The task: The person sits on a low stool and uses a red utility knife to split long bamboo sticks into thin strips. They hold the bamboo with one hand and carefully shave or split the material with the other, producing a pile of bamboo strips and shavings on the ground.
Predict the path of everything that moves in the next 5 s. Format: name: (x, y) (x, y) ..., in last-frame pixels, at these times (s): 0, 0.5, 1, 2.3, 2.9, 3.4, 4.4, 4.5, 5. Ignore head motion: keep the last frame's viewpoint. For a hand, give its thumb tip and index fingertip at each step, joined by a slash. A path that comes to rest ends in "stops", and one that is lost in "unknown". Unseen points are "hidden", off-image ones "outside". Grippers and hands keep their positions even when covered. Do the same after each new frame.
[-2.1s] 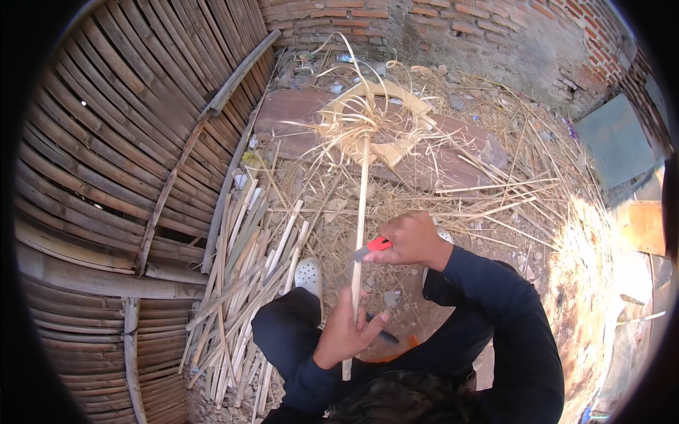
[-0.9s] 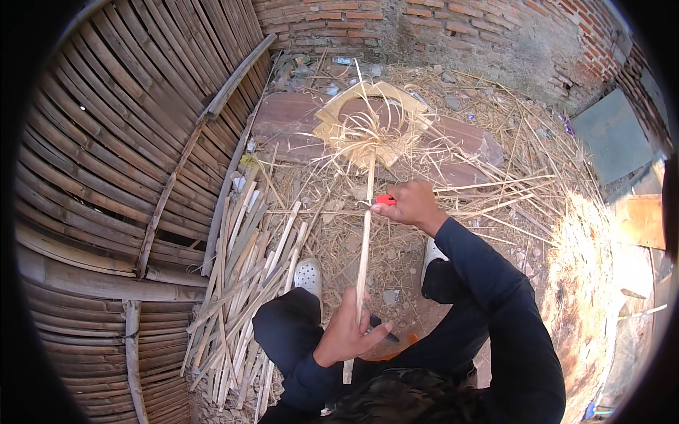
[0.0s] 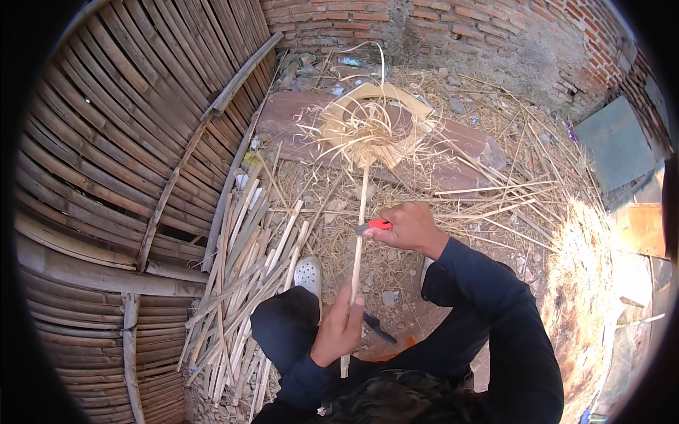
bamboo strip with curled shavings: (360, 233) (361, 232) (365, 234) (370, 235) (371, 244) (379, 242) (384, 188) (392, 195) (374, 203)
red utility knife: (378, 225) (370, 248) (373, 236) (389, 196) (395, 183) (405, 183) (395, 194) (409, 175) (392, 184)
left hand: (360, 301)/(354, 276) (359, 304)/(351, 275) (357, 305)/(351, 277) (363, 302)/(362, 276) (363, 305)/(359, 278) (368, 318)/(363, 291) (379, 256)/(382, 232) (382, 262)/(384, 238) (369, 271)/(367, 241)
right hand: (363, 245)/(386, 231) (361, 251)/(384, 239) (364, 241)/(389, 230) (370, 219)/(398, 213) (378, 197)/(403, 194) (395, 183)/(416, 184) (384, 203)/(407, 198) (390, 188)/(411, 187) (379, 192)/(402, 183)

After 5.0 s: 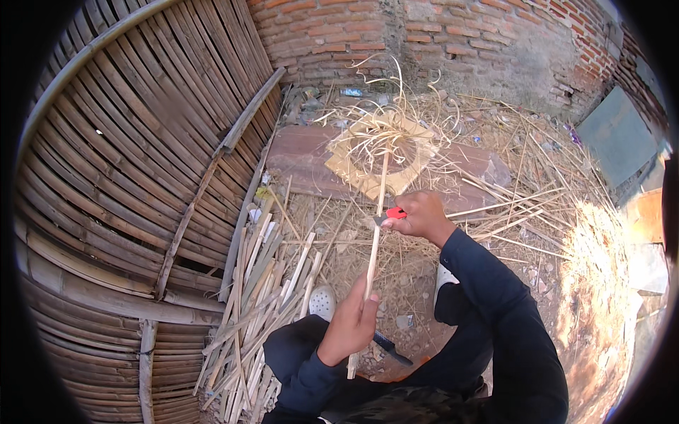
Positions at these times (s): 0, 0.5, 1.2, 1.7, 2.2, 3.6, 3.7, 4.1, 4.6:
bamboo strip with curled shavings: (377, 233) (405, 249) (375, 224) (376, 231) (388, 239) (373, 235) (373, 238) (369, 238) (381, 239)
red utility knife: (394, 213) (442, 169) (385, 240) (387, 234) (412, 200) (381, 262) (393, 222) (390, 226) (405, 200)
left hand: (375, 296)/(372, 269) (388, 317)/(389, 294) (364, 291)/(379, 283) (368, 302)/(379, 306) (372, 307)/(382, 310) (356, 310)/(360, 315) (358, 310)/(361, 314) (358, 309)/(361, 315) (365, 315)/(368, 321)
right hand: (382, 222)/(404, 212) (426, 166)/(441, 177) (373, 253)/(399, 243) (378, 236)/(401, 231) (392, 215)/(413, 215) (372, 264)/(393, 250) (377, 243)/(399, 234) (377, 240)/(400, 232) (394, 204)/(414, 201)

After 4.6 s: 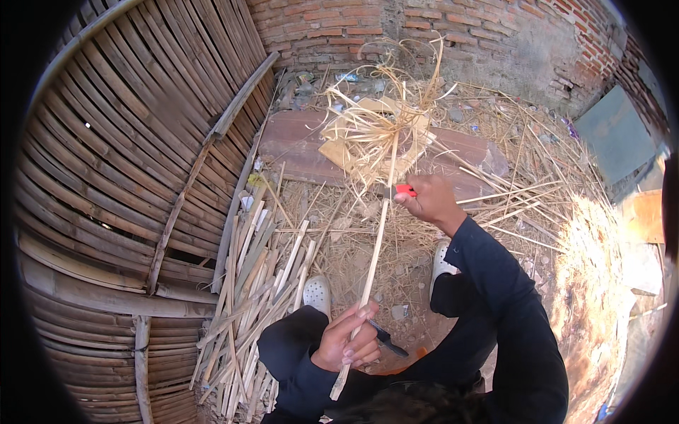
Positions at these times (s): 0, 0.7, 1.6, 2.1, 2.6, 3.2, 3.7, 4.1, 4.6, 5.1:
bamboo strip with curled shavings: (381, 231) (362, 224) (379, 232) (389, 236) (375, 227) (396, 245) (370, 230) (367, 230) (393, 246) (375, 244)
red utility knife: (404, 190) hidden (405, 185) (397, 209) (388, 235) (385, 239) (382, 243) (384, 209) (389, 209) (394, 209)
left hand: (364, 311)/(367, 317) (369, 297)/(375, 304) (373, 316)/(374, 323) (381, 311)/(384, 317) (374, 308)/(376, 317) (388, 324)/(387, 329) (371, 303)/(373, 308) (375, 306)/(372, 310) (385, 317)/(384, 321) (375, 312)/(371, 313)
right hand: (393, 193)/(414, 191) (392, 224)/(404, 236) (389, 201)/(410, 196) (409, 172)/(419, 188) (377, 243)/(400, 229) (412, 163)/(423, 170) (372, 252)/(396, 236) (372, 223)/(394, 211) (410, 161)/(421, 179) (379, 226)/(406, 220)

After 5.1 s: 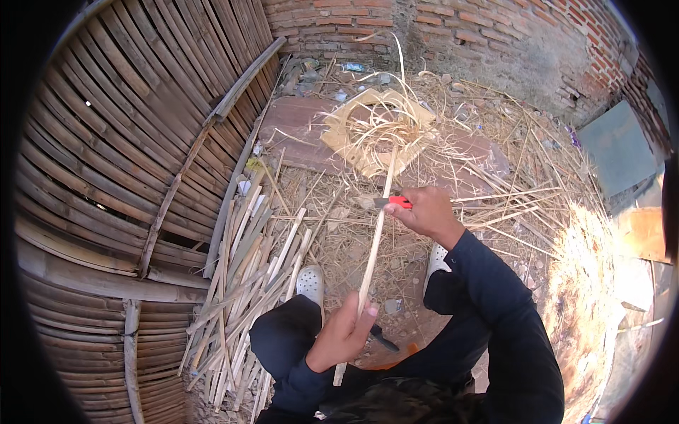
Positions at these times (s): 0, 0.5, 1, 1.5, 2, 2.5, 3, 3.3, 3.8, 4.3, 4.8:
bamboo strip with curled shavings: (377, 235) (365, 233) (369, 235) (386, 243) (365, 240) (349, 241) (356, 242) (385, 249) (360, 231) (366, 217) (367, 196)
red utility knife: (398, 201) (387, 194) (396, 192) (417, 158) (383, 210) (371, 224) (372, 222) (385, 212) (408, 195) (386, 228) (377, 215)
left hand: (372, 306)/(368, 306) (376, 314)/(365, 308) (380, 323)/(367, 312) (387, 325)/(377, 315) (378, 316)/(365, 298) (360, 307)/(350, 294) (364, 315)/(354, 300) (376, 326)/(367, 312) (356, 286)/(369, 286) (367, 283)/(376, 283) (342, 288)/(334, 272)
right hand: (381, 218)/(408, 213) (379, 197)/(399, 196) (381, 203)/(398, 198) (412, 157)/(427, 168) (373, 216)/(398, 211) (360, 238)/(387, 223) (365, 223)/(385, 215) (408, 171)/(414, 163) (395, 198)/(417, 204) (371, 239)/(389, 237) (373, 224)/(376, 222)

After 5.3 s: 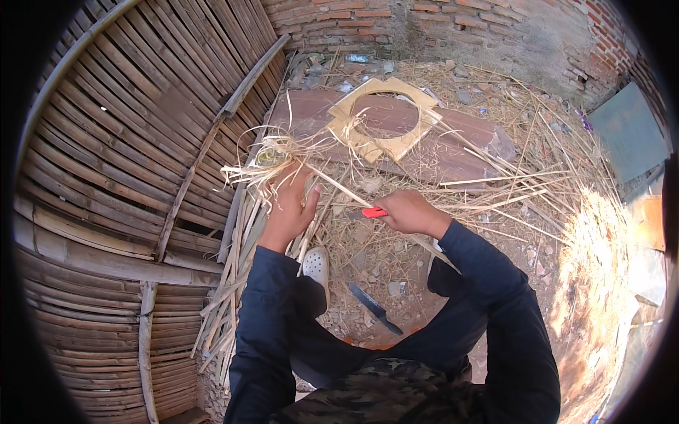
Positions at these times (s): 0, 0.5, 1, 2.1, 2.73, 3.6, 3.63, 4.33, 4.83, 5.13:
bamboo strip with curled shavings: (355, 197) (348, 207) (352, 199) (287, 213) (306, 205) (325, 214) (327, 213) (330, 208) (322, 207) (331, 214)
red utility knife: (371, 212) (367, 220) (362, 209) (302, 272) (391, 286) (351, 285) stops
large black knife: (376, 308) (376, 308) (376, 308) (376, 308) (376, 308) (377, 295) (377, 294) (357, 212) (362, 240) (352, 201)
left hand: (317, 189)/(312, 168) (296, 199)/(295, 166) (268, 196)/(273, 177) (273, 185)/(282, 184) (297, 182)/(307, 180) (314, 164)/(320, 188) (312, 164)/(318, 189) (312, 160)/(320, 184) (295, 163)/(304, 180) (308, 165)/(319, 180)
right hand: (383, 217)/(383, 213) (378, 225)/(379, 220) (365, 209)/(374, 210) (354, 288)/(359, 295) (389, 317)/(395, 309) (398, 313)/(405, 311) (402, 313)/(408, 312) (370, 240)/(375, 244) (371, 260)/(373, 266) (360, 234)/(367, 235)

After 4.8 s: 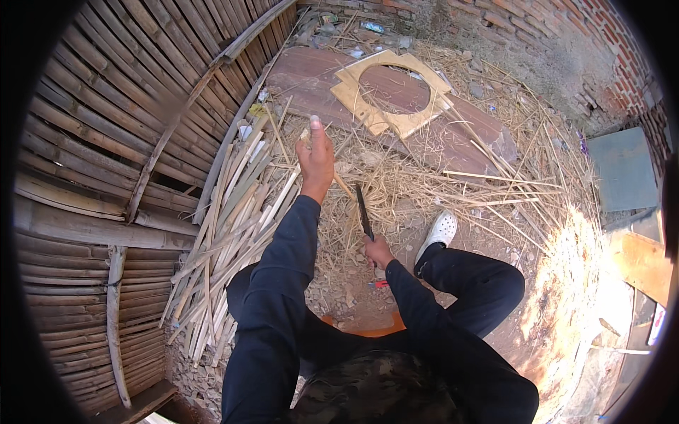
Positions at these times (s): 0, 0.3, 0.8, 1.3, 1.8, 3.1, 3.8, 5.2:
bamboo strip with curled shavings: (336, 177) (343, 186) (356, 130) (348, 149) (367, 156) (363, 156) (361, 154) (361, 146)
large black knife: (365, 217) (374, 175) (371, 202) (393, 185) (372, 252) (382, 181) (370, 206) (362, 223)
left hand: (314, 121)/(318, 142) (328, 127)/(334, 146) (364, 106)/(363, 136) (356, 134)/(354, 156) (382, 134)/(376, 162) (378, 139)/(373, 164) (374, 141)/(370, 166) (379, 135)/(372, 162)
right hand: (364, 238)/(365, 244) (363, 210)/(369, 212) (368, 219)/(369, 228) (388, 212)/(388, 219) (365, 251)/(371, 254) (376, 211)/(372, 223) (368, 220)/(367, 231) (359, 239)/(357, 255)

